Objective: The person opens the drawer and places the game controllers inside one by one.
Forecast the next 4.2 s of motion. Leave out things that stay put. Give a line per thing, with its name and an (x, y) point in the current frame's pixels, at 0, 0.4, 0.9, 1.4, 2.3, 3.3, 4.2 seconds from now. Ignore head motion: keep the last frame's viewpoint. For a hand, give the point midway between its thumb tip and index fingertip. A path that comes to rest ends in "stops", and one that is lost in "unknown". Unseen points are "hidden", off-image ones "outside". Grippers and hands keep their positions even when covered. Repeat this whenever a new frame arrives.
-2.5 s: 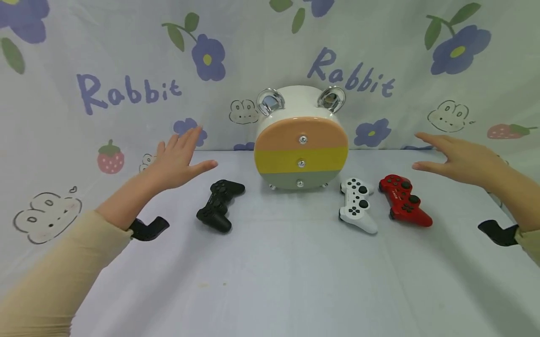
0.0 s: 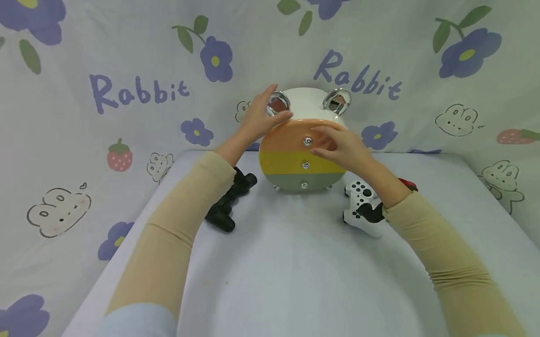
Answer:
orange drawer: (305, 137) (305, 137) (305, 137) (304, 136) (307, 147) (309, 159) (310, 163)
right hand: (303, 141) (300, 141) (295, 143) (292, 142) (295, 158) (300, 180) (301, 189)

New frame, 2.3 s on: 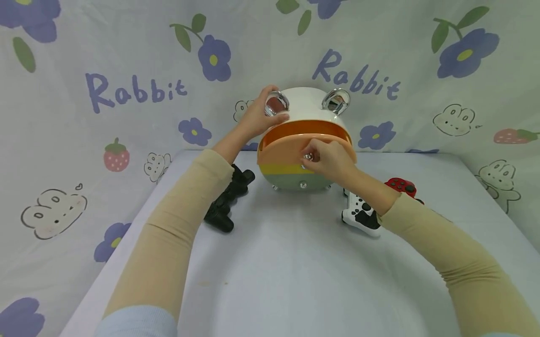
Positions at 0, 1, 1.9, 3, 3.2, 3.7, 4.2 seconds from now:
orange drawer: (306, 147) (309, 159) stops
right hand: (294, 158) (299, 180) (300, 189) (376, 163) (389, 161) (415, 167) (414, 175)

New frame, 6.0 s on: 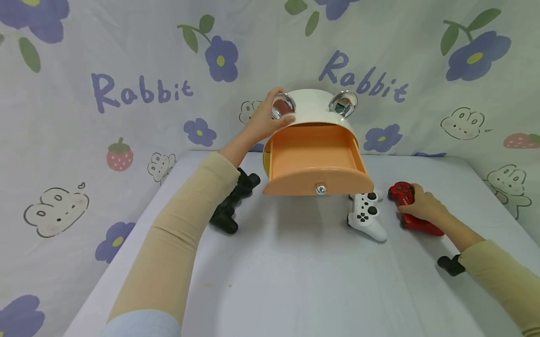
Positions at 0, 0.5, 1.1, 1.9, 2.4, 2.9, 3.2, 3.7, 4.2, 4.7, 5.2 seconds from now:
red game controller: (413, 207) (417, 198) (420, 185) (427, 159) (419, 139) (391, 131) (373, 129) (352, 131) (332, 140) (321, 147) (315, 149)
right hand: (402, 199) (405, 189) (404, 177) (408, 153) (400, 131) (370, 124) (354, 122) (332, 126) (314, 138) (304, 145) (299, 148)

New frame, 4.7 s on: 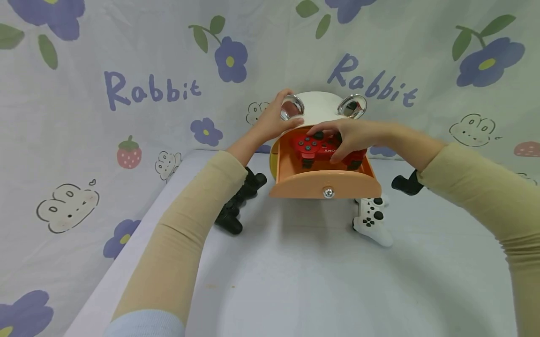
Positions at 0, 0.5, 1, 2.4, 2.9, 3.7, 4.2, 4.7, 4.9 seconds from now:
right hand: (313, 147) (307, 151) (306, 150) (314, 144) (326, 148) (326, 201) (321, 197) (317, 194) (313, 189)

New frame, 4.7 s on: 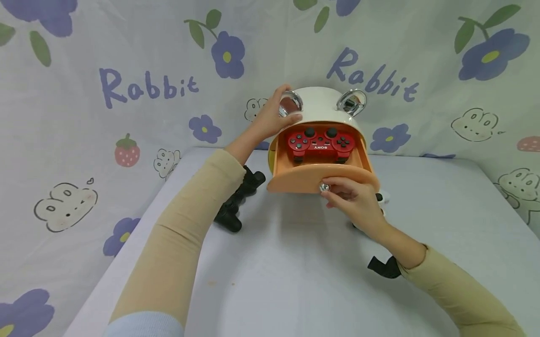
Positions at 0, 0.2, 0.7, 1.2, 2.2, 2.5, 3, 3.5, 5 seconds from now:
orange drawer: (322, 168) (320, 165) (320, 153) (319, 145) (317, 138) stops
yellow drawer: (272, 159) (272, 159) (272, 159) (272, 159) (272, 159) (272, 159) (272, 159) (272, 159) (316, 167)
right hand: (315, 192) (311, 187) (312, 165) (311, 152) (309, 142) (309, 141) (309, 142) (318, 147) (303, 173)

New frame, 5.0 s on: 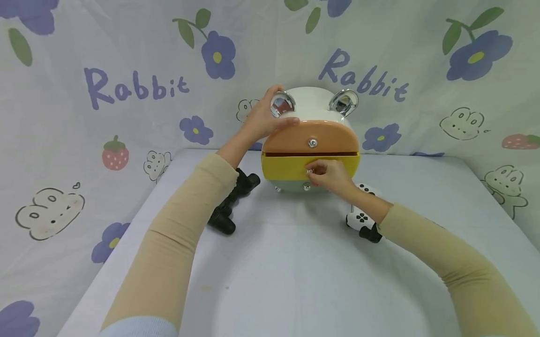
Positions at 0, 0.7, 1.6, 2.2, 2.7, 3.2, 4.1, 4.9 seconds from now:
yellow drawer: (310, 168) (312, 176) (313, 183) (314, 185) stops
right hand: (297, 174) (301, 189) (300, 203) (302, 210) (301, 217) (301, 219) (372, 182) (362, 199)

